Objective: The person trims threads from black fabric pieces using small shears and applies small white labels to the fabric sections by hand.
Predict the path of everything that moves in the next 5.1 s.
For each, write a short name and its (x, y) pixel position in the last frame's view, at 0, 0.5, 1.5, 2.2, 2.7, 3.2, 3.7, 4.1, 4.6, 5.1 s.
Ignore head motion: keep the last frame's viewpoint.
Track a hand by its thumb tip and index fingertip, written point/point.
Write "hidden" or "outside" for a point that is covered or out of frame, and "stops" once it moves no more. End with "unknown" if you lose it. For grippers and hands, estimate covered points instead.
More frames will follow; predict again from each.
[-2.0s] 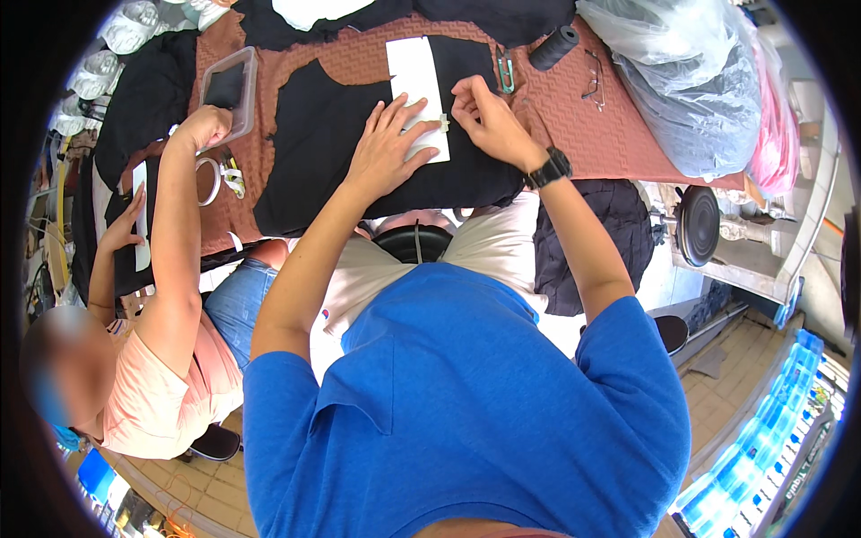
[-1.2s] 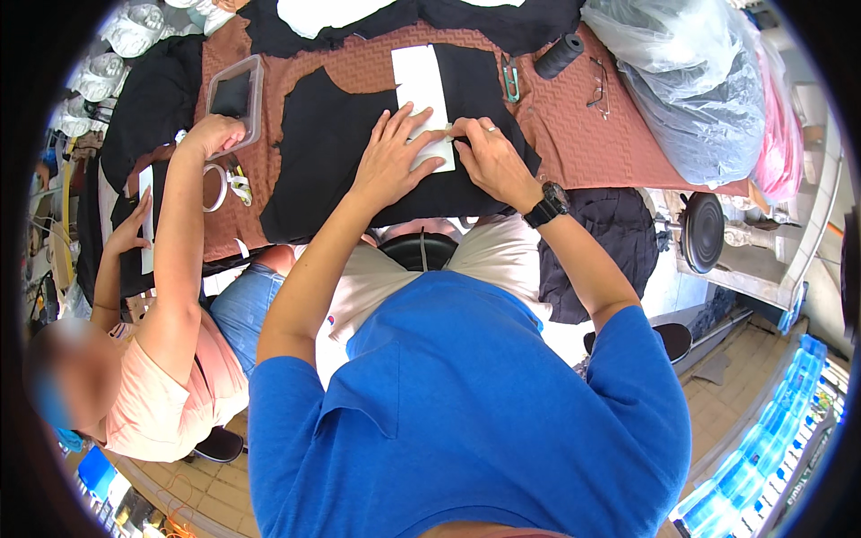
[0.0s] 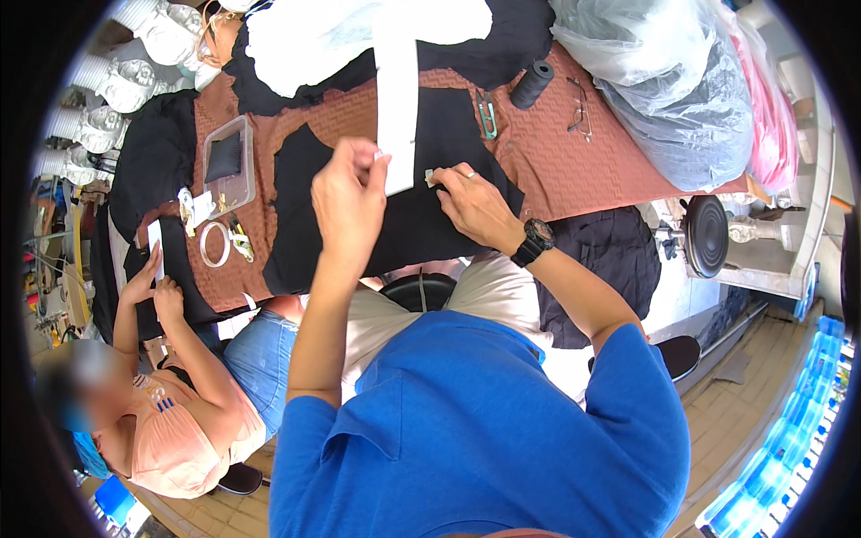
white paper template strip: (397, 101) (487, 29) (514, 62) stops
left hand: (385, 155)/(374, 156) (460, 21)/(456, 7) (416, 196)/(423, 178) (413, 194)/(426, 170) (437, 210)/(438, 184) (434, 198)/(434, 178) (390, 175)/(394, 155) (401, 188)/(404, 172) (417, 194)/(415, 170) (423, 200)/(424, 183)
right hand: (443, 196)/(437, 177) (442, 211)/(437, 193) (442, 228)/(438, 205) (441, 247)/(436, 205) (461, 184)/(456, 167) (465, 177)/(463, 166) (470, 180)/(469, 168) (450, 181)/(443, 172) (441, 170)/(434, 163) (431, 167)/(431, 165)

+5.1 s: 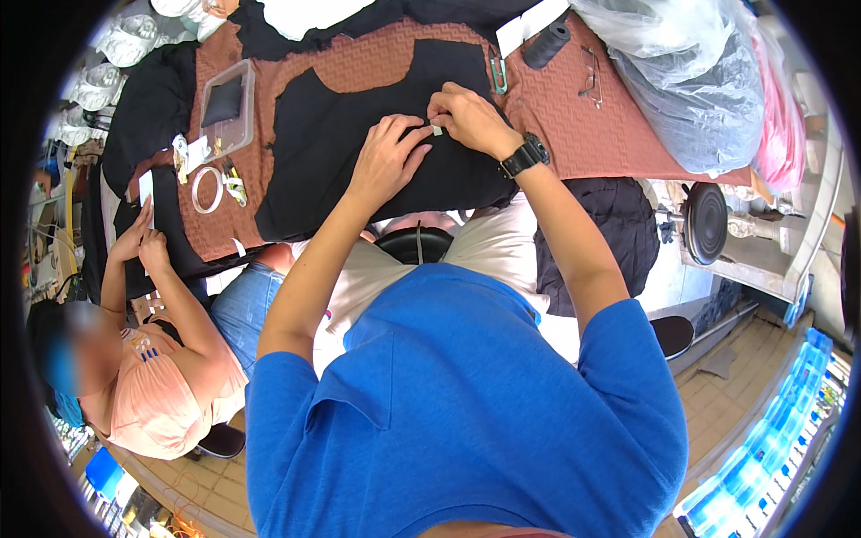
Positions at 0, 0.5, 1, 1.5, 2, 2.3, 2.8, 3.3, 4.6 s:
black fabric bodice panel: (393, 144) (393, 144) (393, 144) (393, 144) (393, 144) (393, 144) (391, 142) (392, 144) (411, 154)
small white tape label: (436, 128) (435, 126) (438, 130) (438, 131) (454, 95) (461, 92) (451, 79) (452, 82) (443, 83)
right hand: (437, 118)/(437, 115) (439, 116)/(441, 113) (441, 121)/(443, 117) (453, 130)/(453, 127) (468, 121)/(468, 95) (469, 125)/(474, 94) (460, 117)/(463, 79) (456, 123)/(461, 81) (446, 137)/(453, 83)

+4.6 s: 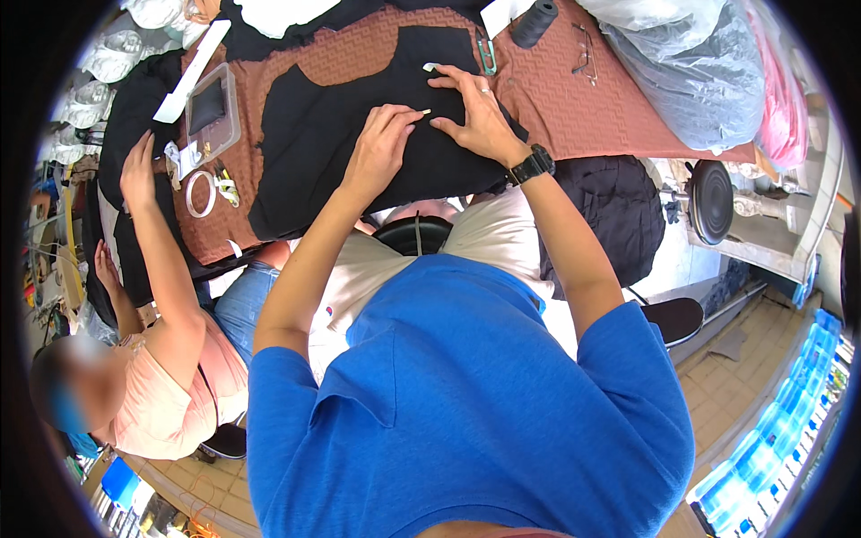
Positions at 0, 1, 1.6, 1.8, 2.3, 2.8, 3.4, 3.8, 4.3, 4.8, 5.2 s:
small white tape label: (429, 67) hidden (431, 66) (430, 66) (420, 62) (425, 82) (415, 85) (423, 105) (426, 110) stops
left hand: (411, 126)/(420, 114) (420, 114)/(419, 108) (414, 112)/(416, 105) (404, 112)/(411, 102) (384, 107)/(382, 101) (403, 108)/(398, 100) (412, 99)/(404, 91) (422, 117)/(419, 113) (429, 122)/(424, 118) stops

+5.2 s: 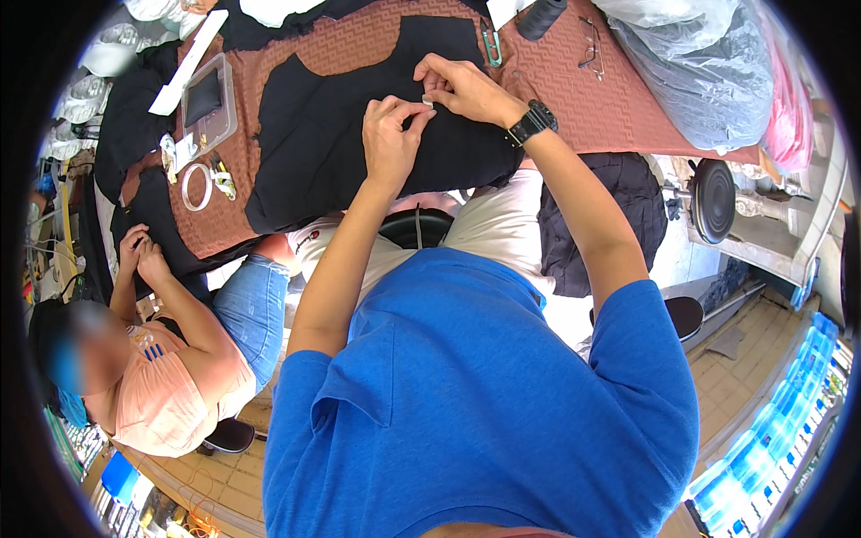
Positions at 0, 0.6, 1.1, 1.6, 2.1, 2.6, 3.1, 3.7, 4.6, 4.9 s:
threaded sewing needle: hidden hidden hidden hidden hidden hidden hidden hidden (522, 78) (471, 89)
left hand: (431, 114)/(427, 109) (431, 113)/(426, 106) (430, 117)/(425, 111) (434, 127)/(428, 113) (412, 117)/(420, 98) (434, 146)/(432, 106) (434, 146)/(432, 108) (415, 121)/(418, 90) (365, 80)/(355, 60) (377, 76)/(364, 70)
right hand: (430, 93)/(422, 76) (428, 94)/(421, 78) (428, 94)/(422, 77) (426, 90)/(420, 60) (453, 91)/(450, 83) (449, 138)/(446, 121) (482, 94)/(481, 83) (505, 36)/(513, 41) (591, 101)/(593, 87) (481, 96)/(487, 92)

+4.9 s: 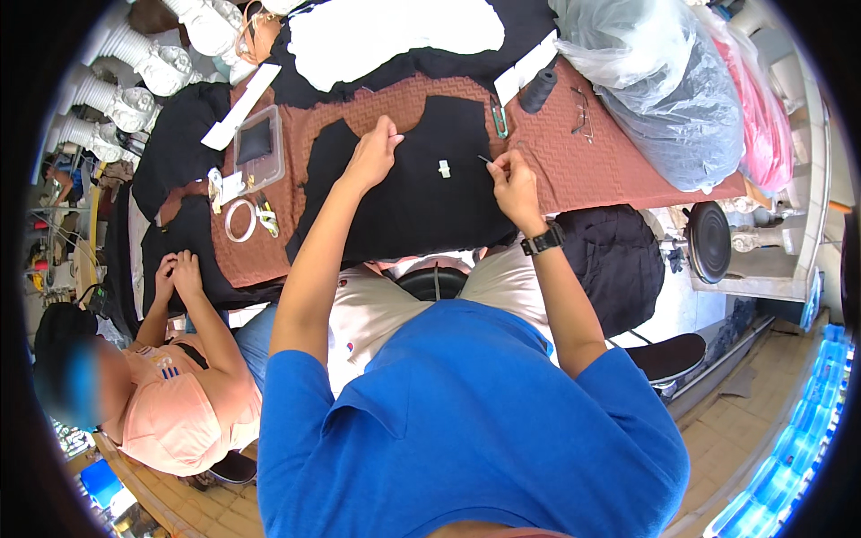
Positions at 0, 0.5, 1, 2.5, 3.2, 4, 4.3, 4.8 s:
black fabric bodice panel: (406, 188) (404, 106) (403, 154) (409, 190) (409, 186) (410, 189) stops
small white tape label: (444, 168) outside (399, 134) (411, 172) (421, 179) (407, 179) (405, 180) (413, 178)
small gold metal tag: (444, 168) (426, 154) (399, 135) (411, 172) (420, 179) (409, 179) (407, 179) (415, 176)
left hand: (407, 145)/(396, 139) outside (358, 129)/(377, 112) (387, 162)/(404, 116) (414, 178)/(402, 113) (406, 176)/(390, 123) (404, 177)/(386, 125) (414, 178)/(395, 126)
right hand: (492, 164)/(497, 161) outside (473, 107)/(479, 111) (432, 149)/(422, 150) (425, 182)/(407, 181) (434, 183)/(414, 178) (433, 185)/(413, 174) (438, 183)/(421, 175)

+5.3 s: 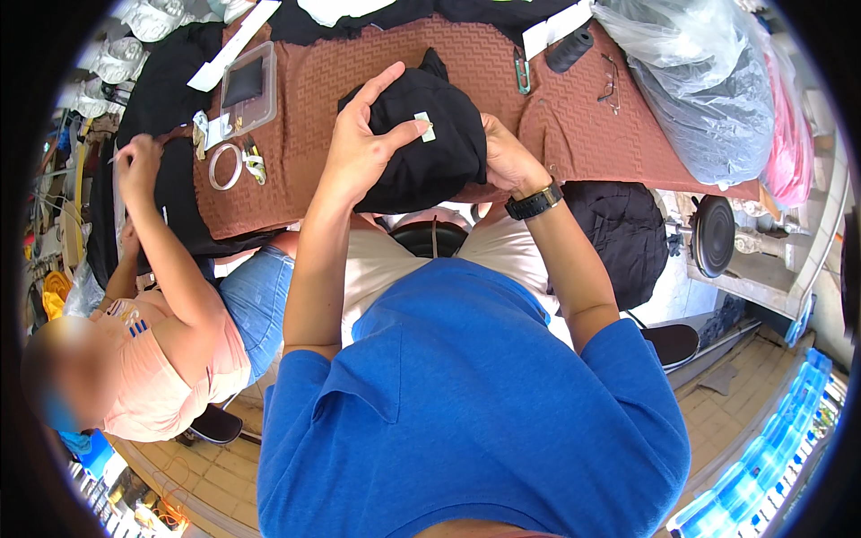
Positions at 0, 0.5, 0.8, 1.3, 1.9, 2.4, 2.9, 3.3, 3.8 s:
small white tape label: (425, 126) (413, 125) (430, 126) (408, 123) (414, 122) (422, 122) stops
small gold metal tag: (428, 126) (416, 125) (414, 124) (411, 123) (416, 122) (425, 121) stops
threaded sewing needle: hidden hidden (429, 122) (495, 118) (647, 135) (433, 118) stops
left hand: (425, 127)/(408, 68) (416, 127)/(392, 71) (430, 126)/(406, 68) (407, 122)/(383, 70) (411, 124)/(388, 71) (424, 123)/(400, 61) stops
right hand: (450, 134)/(432, 124) (481, 106)/(484, 84) (437, 126)/(435, 114) (652, 104)/(648, 88) (607, 133)/(620, 115) (448, 127)/(444, 117) stops

